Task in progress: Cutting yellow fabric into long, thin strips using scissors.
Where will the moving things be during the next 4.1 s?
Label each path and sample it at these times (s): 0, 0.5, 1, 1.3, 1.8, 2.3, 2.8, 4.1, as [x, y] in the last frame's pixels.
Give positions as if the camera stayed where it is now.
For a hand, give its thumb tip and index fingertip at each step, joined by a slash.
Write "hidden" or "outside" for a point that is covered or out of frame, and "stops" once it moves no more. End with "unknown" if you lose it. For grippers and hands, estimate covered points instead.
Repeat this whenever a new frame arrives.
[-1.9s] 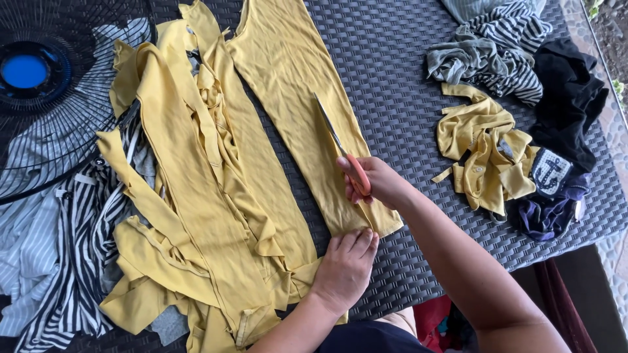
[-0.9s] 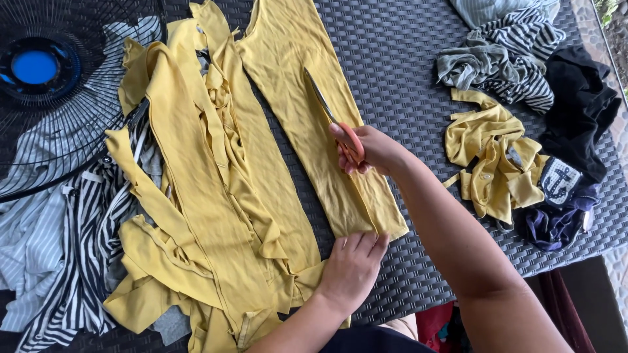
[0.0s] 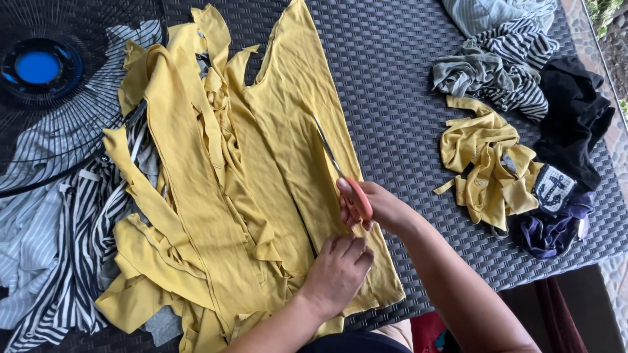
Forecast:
orange-handled scissors: [344, 180] [331, 159] [321, 142] [320, 136] [314, 108] [306, 92] [312, 100] [318, 88]
yellow fabric panel: [312, 152] [308, 151] [305, 151] [305, 150] [305, 148] [305, 152] [308, 167] [318, 177]
left hand: [364, 262]/[364, 254] [373, 274]/[380, 237] [374, 274]/[381, 236] [373, 272]/[381, 235] [373, 274]/[382, 237] [374, 274]/[382, 238] [377, 289]/[388, 247] [375, 249]/[376, 207]
right hand: [341, 180]/[343, 206] [326, 157]/[329, 187] [317, 140]/[322, 172] [315, 134]/[320, 166] [309, 106]/[317, 142] [299, 88]/[311, 125] [310, 99]/[317, 130] [317, 83]/[319, 122]

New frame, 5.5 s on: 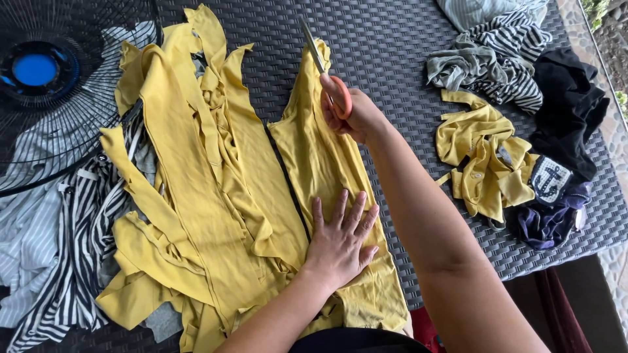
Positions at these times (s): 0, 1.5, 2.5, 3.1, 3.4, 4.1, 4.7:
orange-handled scissors: [327, 78] [488, 189] [351, 246] [487, 216] [416, 217] [394, 214] [416, 204]
yellow fabric panel: [324, 186] [284, 150] [285, 158] [421, 96] [424, 121] stops
long yellow fabric strip: hidden [354, 167] [354, 167] [354, 167] [341, 147] [334, 135] [300, 121]
left hand: [378, 246]/[379, 203] [372, 174]/[362, 127] [258, 110]/[238, 70] outside/[389, 8] [349, 81]/[336, 61] [343, 87]/[328, 58] [344, 153]/[328, 120]
right hand: [328, 75]/[328, 107] [485, 227]/[445, 202] [350, 264]/[367, 246] [460, 218]/[472, 215] [394, 232]/[402, 217] [372, 242]/[375, 212] [397, 234]/[390, 204]

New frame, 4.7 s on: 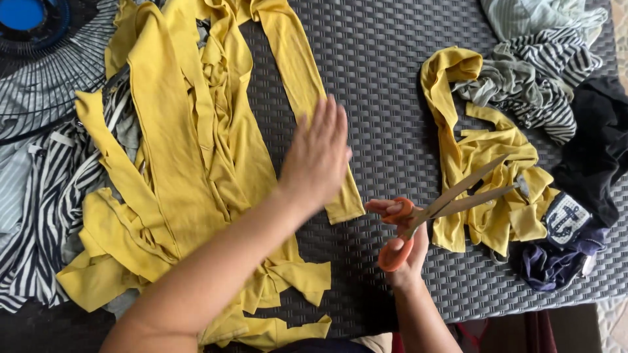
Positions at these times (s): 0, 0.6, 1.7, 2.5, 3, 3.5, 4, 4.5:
orange-handled scissors: [422, 216] [422, 238] [390, 268] [378, 270] [375, 273] [371, 265] [376, 247] [382, 227]
long yellow fabric strip: [309, 98] [328, 111] [316, 110] [321, 120] [317, 122] [318, 125] [327, 127] [331, 139]
left hand: [352, 144]/[341, 103] [355, 209]/[359, 198] [358, 213]/[352, 207] [357, 226]/[356, 222] [353, 228]/[354, 225] [357, 251]/[358, 243] [360, 267]/[359, 257] [356, 282]/[359, 274]
right hand: [394, 245]/[392, 209] [457, 248]/[398, 269] [427, 270]/[382, 305] [408, 277]/[356, 301] [394, 284]/[363, 304] [387, 271]/[361, 294] [397, 255]/[368, 278] [404, 228]/[369, 258]

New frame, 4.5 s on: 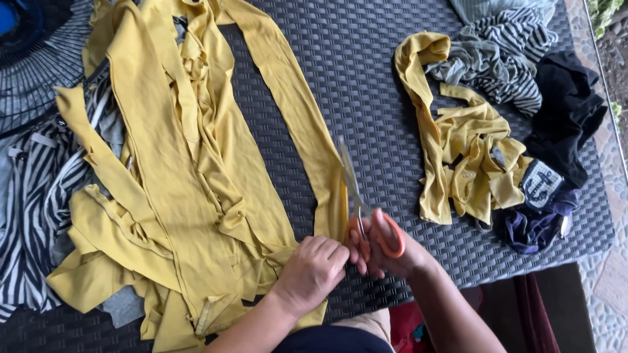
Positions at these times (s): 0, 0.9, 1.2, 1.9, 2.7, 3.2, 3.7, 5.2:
orange-handled scissors: [362, 208] [356, 183] [354, 184] [348, 164] [332, 120] [330, 100] [348, 127] [342, 61]
long yellow fabric strip: [306, 127] [317, 147] [314, 152] [311, 145] [310, 150] [312, 150] [326, 182] [326, 164]
left hand: [343, 264]/[345, 256] [355, 302]/[356, 301] [374, 307]/[355, 292] [346, 210]/[327, 167] [341, 211]/[324, 170] [340, 215]/[325, 175] [329, 167]/[332, 136] [335, 166]/[323, 127]
right hand: [383, 206]/[353, 239] [376, 180]/[354, 219] [374, 181]/[354, 216] [369, 159]/[350, 193] [351, 108]/[333, 144] [348, 91]/[329, 129] [373, 122]/[344, 159] [363, 56]/[334, 89]

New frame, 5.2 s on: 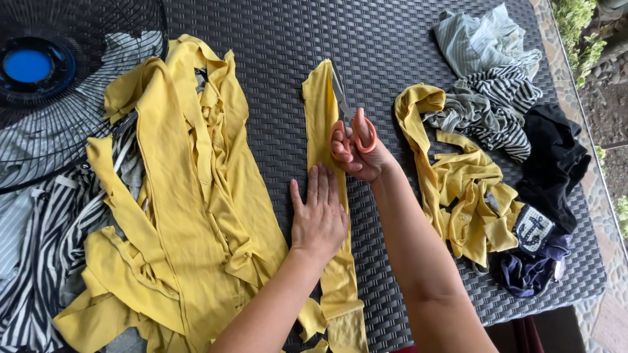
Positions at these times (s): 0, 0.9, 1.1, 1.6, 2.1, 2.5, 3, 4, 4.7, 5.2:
orange-handled scissors: [347, 114] [386, 97] [412, 151] [426, 200] [424, 206] [407, 226] [412, 246] [397, 183] [389, 256] [383, 264]
long yellow fabric strip: [334, 206] [336, 210] [333, 212] [335, 240] [337, 244] [330, 229] [326, 247] [346, 245] [352, 232] [348, 240]
left hand: [343, 208]/[330, 171] [341, 209]/[332, 173] [344, 207]/[332, 170] [354, 214]/[338, 193] [320, 164]/[314, 153] [261, 129]/[254, 121] [334, 171]/[332, 163] [358, 209]/[353, 194] [367, 169]/[370, 165] [363, 182]/[360, 184]
right hand: [366, 109]/[341, 138] [397, 99]/[364, 121] [410, 157]/[385, 163] [413, 219]/[398, 209] [409, 220]/[401, 209] [400, 256]/[386, 233] [414, 257]/[395, 263] [363, 215]/[371, 196] [420, 302]/[368, 278] [405, 297]/[366, 283]

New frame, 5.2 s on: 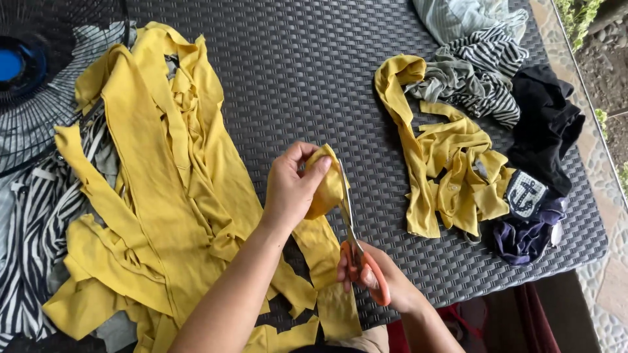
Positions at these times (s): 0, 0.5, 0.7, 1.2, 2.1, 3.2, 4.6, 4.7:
orange-handled scissors: [353, 240] [354, 242] [354, 243] [355, 242] [355, 242] [357, 239] [447, 197] [438, 203]
long yellow fabric strip: [316, 218] [314, 220] [314, 222] [313, 223] [315, 228] [319, 240] [280, 155] [285, 158]
left hand: [330, 158]/[328, 161] [322, 153]/[325, 160] [321, 152]/[325, 160] [324, 157]/[329, 163] [328, 164]/[336, 168] [337, 191]/[343, 191] [260, 120]/[259, 103] [275, 124]/[274, 104]
right hand: [370, 271]/[340, 261] [358, 263]/[345, 263] [357, 262]/[349, 268] [358, 256]/[348, 262] [356, 257]/[349, 264] [374, 259]/[351, 275] [421, 206]/[430, 197] [412, 214]/[418, 206]

